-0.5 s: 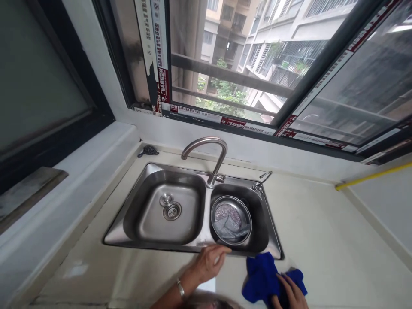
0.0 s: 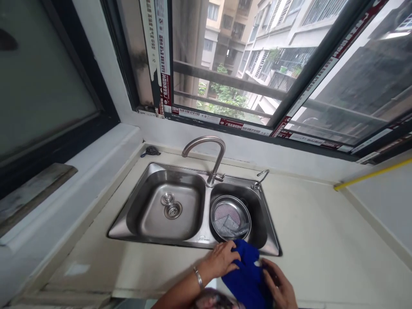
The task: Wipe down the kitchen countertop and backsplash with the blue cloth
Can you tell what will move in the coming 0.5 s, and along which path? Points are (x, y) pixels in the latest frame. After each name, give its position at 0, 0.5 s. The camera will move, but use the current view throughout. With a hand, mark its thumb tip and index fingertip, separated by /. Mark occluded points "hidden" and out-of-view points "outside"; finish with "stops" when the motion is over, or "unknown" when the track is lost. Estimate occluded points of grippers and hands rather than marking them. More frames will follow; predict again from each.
blue cloth: (246, 274) (217, 262)
left hand: (237, 272)/(240, 261) (211, 252)/(214, 237)
right hand: (264, 272)/(262, 262) (287, 263)/(287, 258)

